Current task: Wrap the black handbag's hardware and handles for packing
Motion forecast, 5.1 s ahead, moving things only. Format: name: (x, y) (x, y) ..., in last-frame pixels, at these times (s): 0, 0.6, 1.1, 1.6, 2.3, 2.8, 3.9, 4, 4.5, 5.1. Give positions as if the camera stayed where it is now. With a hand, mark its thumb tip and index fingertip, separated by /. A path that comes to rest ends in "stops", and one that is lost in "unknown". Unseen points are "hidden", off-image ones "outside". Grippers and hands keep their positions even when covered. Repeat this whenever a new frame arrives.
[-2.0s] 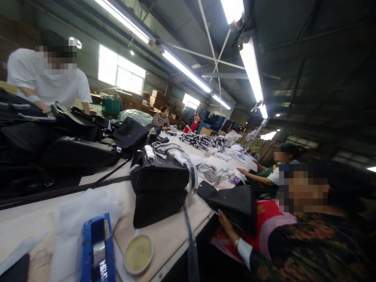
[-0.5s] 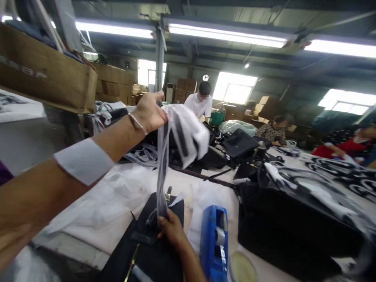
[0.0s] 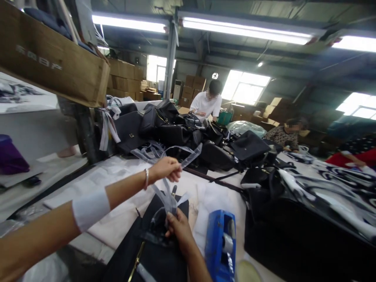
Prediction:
black handbag with plastic-wrapped straps: (150, 249) (148, 258) (147, 261) (155, 257) (157, 256) (158, 247) (154, 251) (154, 251) (154, 251) (151, 253)
left hand: (183, 166)/(182, 171) (168, 195)/(169, 199) (174, 198)/(178, 193) (167, 212)/(170, 208) (170, 225)/(169, 228) (163, 212)/(166, 205) (158, 217)/(159, 215) (157, 215)/(159, 211) (159, 219)/(162, 213) (159, 215)/(161, 213)
right hand: (168, 213)/(167, 214) (171, 212)/(167, 211) (169, 221)/(169, 205) (177, 213)/(176, 217) (178, 228)/(176, 234) (176, 230)/(172, 229) (164, 212)/(162, 213) (164, 212)/(162, 210) (167, 214)/(165, 221) (163, 220)/(157, 224)

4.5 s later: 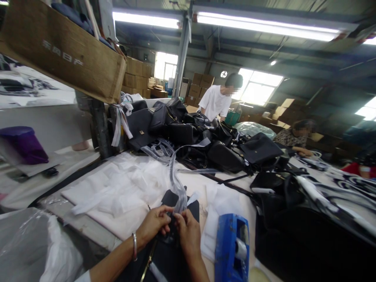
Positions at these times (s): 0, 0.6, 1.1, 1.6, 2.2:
left hand: (171, 218)/(173, 212) (172, 214)/(173, 212) (171, 216)/(173, 209) (170, 213)/(170, 212) (167, 219)/(168, 226)
right hand: (179, 214)/(177, 221) (175, 220)/(169, 223) (176, 212)/(170, 210) (178, 213)/(174, 215) (178, 216)/(174, 218)

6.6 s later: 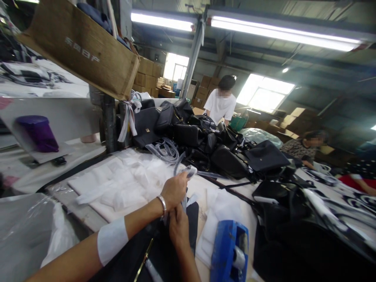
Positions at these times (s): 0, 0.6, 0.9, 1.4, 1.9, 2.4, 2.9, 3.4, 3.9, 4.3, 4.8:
black handbag with plastic-wrapped straps: (159, 251) (160, 247) (158, 242) (162, 247) (160, 248) (159, 245) (159, 246) (158, 254) (158, 252) (160, 251) (159, 256)
left hand: (191, 181)/(190, 182) (189, 189)/(184, 190) (187, 186)/(190, 198) (188, 205)/(187, 211) (182, 218)/(184, 225) (185, 194)/(188, 198) (185, 196)/(181, 204) (180, 190)/(178, 197) (179, 192)/(177, 200) (180, 196)/(181, 203) (182, 202)/(182, 207)
right hand: (173, 208)/(169, 206) (175, 212)/(169, 215) (177, 218)/(170, 225) (179, 231)/(173, 227) (176, 230)/(172, 225) (175, 237)/(166, 245) (174, 237)/(166, 245) (172, 229)/(167, 226) (173, 227)/(165, 231) (176, 219)/(170, 225) (178, 214)/(172, 215)

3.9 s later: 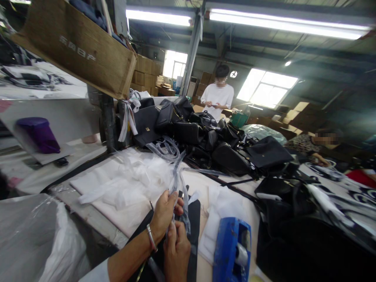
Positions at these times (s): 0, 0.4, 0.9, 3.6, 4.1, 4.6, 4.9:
black handbag with plastic-wrapped straps: (160, 251) (162, 249) (160, 254) (162, 253) (170, 232) (177, 213) (173, 220)
small white foam wrapping sheet: hidden hidden hidden hidden hidden (230, 196) (239, 185)
left hand: (180, 190)/(178, 198) (181, 195)/(181, 201) (183, 200)/(183, 205) unknown
right hand: (174, 225)/(167, 230) (177, 218)/(171, 223) (179, 212)/(173, 214) outside (243, 276)/(237, 276) (236, 196)/(239, 198) (252, 189)/(251, 191)

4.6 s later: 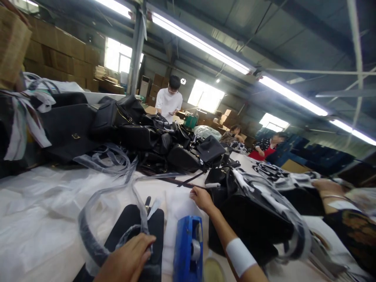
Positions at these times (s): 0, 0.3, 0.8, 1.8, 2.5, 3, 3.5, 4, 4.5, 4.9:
black handbag with plastic-wrapped straps: (126, 239) (121, 250) (121, 250) outside outside outside outside outside outside outside
small white foam wrapping sheet: (183, 196) (190, 183) outside outside outside outside outside outside outside outside
left hand: (146, 257)/(161, 246) (178, 222)/(187, 215) outside outside outside outside outside outside outside outside
right hand: (189, 194)/(191, 195) (200, 185)/(199, 186) outside/(154, 275) outside outside outside outside outside outside outside

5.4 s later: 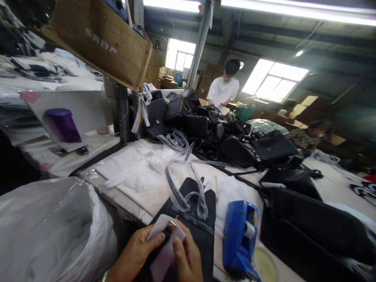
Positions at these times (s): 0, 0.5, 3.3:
right hand: (178, 238)/(174, 224) (173, 228)/(170, 233) (265, 269)/(259, 277)

